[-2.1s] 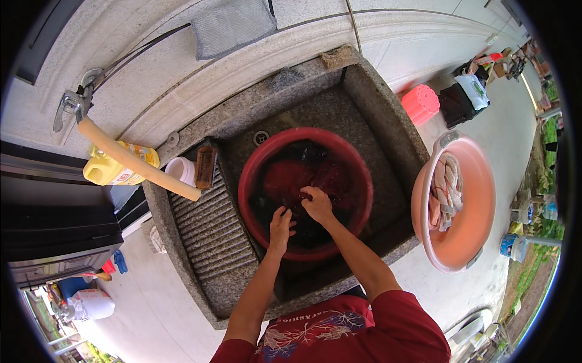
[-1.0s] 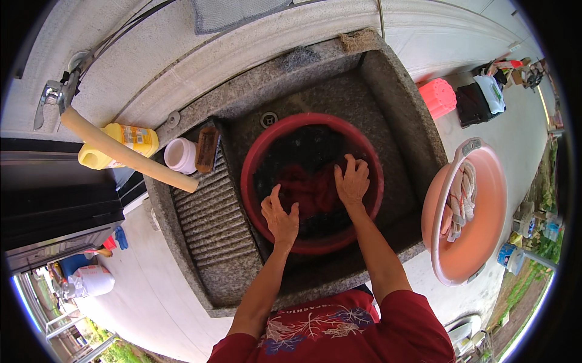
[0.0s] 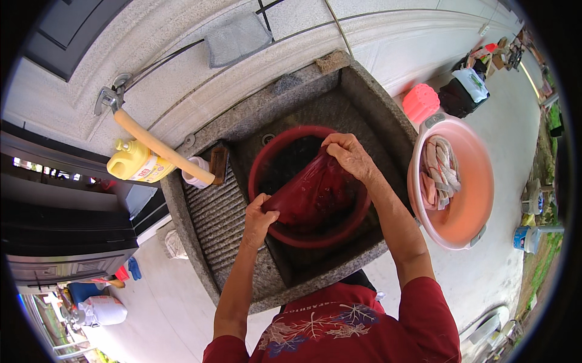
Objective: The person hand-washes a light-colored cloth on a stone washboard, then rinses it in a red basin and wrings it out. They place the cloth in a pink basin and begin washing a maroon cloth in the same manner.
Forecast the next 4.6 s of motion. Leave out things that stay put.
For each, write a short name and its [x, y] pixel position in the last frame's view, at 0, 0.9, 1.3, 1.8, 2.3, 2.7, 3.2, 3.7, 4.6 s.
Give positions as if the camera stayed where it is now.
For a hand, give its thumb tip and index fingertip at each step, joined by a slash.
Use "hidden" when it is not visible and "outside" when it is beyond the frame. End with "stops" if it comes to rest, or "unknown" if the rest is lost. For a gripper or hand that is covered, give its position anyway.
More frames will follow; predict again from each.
maroon cloth: [311, 192] [306, 208] [307, 202] [301, 192] [292, 205] [291, 192] [298, 216] [305, 213] [295, 213]
left hand: [279, 211]/[275, 205] [261, 211]/[276, 206] [296, 200]/[289, 181] [267, 196]/[260, 192] [248, 221]/[240, 218] [220, 218]/[211, 215] [244, 239]/[237, 236] [285, 206]/[279, 195] [240, 211]/[241, 212]
right hand: [328, 149]/[323, 151] [264, 200]/[274, 209] [324, 199]/[326, 185] [334, 159]/[336, 157] [334, 193]/[334, 187] [352, 147]/[349, 151] [353, 197]/[353, 195] [323, 178]/[323, 169] [338, 188]/[330, 187]

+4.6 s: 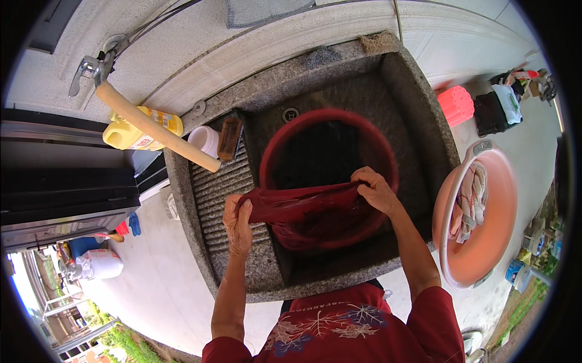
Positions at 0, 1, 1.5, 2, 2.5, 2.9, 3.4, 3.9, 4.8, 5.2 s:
maroon cloth: [309, 211] [138, 342] [230, 211] [229, 237] [237, 223] [240, 223] [239, 229] [236, 233] [236, 230] [236, 226]
left hand: [247, 200]/[248, 202] [61, 300]/[54, 293] [241, 236]/[222, 228] [238, 260]/[222, 252] [242, 252]/[228, 248] [242, 251]/[229, 247] [242, 255]/[235, 249] [241, 252]/[225, 246] [269, 273]/[263, 261] [266, 268]/[225, 260]
right hand: [360, 188]/[352, 185] [103, 348]/[100, 349] [255, 247]/[247, 228] [220, 233]/[213, 214] [224, 154]/[219, 143] [220, 149]/[220, 137] [227, 228]/[228, 229] [240, 212]/[240, 215] [225, 240]/[224, 236] [225, 255]/[216, 243]

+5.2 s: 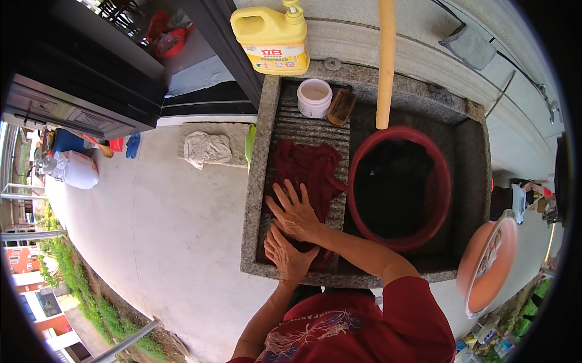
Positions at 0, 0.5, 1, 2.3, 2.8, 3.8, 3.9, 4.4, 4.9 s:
maroon cloth: [305, 192] [305, 206] [311, 207] [317, 215] stops
left hand: [315, 248]/[275, 224] [317, 247]/[284, 215] [320, 246]/[288, 203] [322, 245]/[300, 199] [324, 249]/[301, 202] [325, 245]/[295, 199] stops
right hand: [271, 217]/[270, 200] [296, 169]/[300, 162] [300, 154]/[307, 152] [314, 166]/[324, 166] [310, 159]/[315, 161] [295, 150]/[304, 153] [290, 151]/[301, 151] [293, 151]/[303, 153] [290, 161]/[300, 162]

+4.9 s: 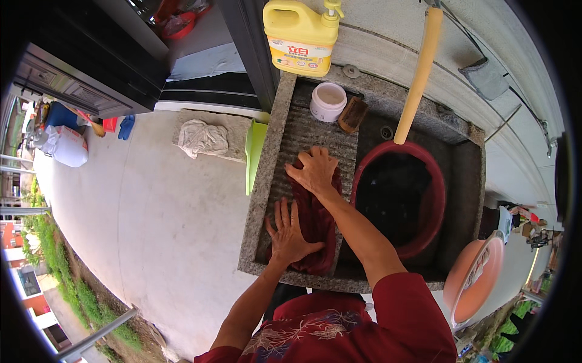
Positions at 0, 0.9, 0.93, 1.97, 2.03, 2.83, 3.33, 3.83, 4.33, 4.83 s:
maroon cloth: [314, 220] [311, 234] [310, 228] [317, 198] [317, 197] [314, 218] [320, 204] [323, 199] [314, 208] [325, 208]
left hand: [321, 248]/[292, 203] [315, 190]/[309, 191] [313, 176]/[306, 179] [286, 146]/[303, 147] [292, 151]/[308, 149] [313, 158]/[325, 156] [311, 156]/[321, 145] [319, 194]/[324, 162] [299, 154]/[309, 163] [309, 157]/[317, 176]
right hand: [294, 163]/[304, 165] [319, 186]/[323, 193] [319, 176]/[322, 183] [333, 172]/[339, 157] [314, 176]/[321, 162] [323, 155]/[328, 167] [337, 170]/[340, 171] [357, 176]/[359, 169] [295, 181]/[307, 195] [356, 150]/[353, 166]

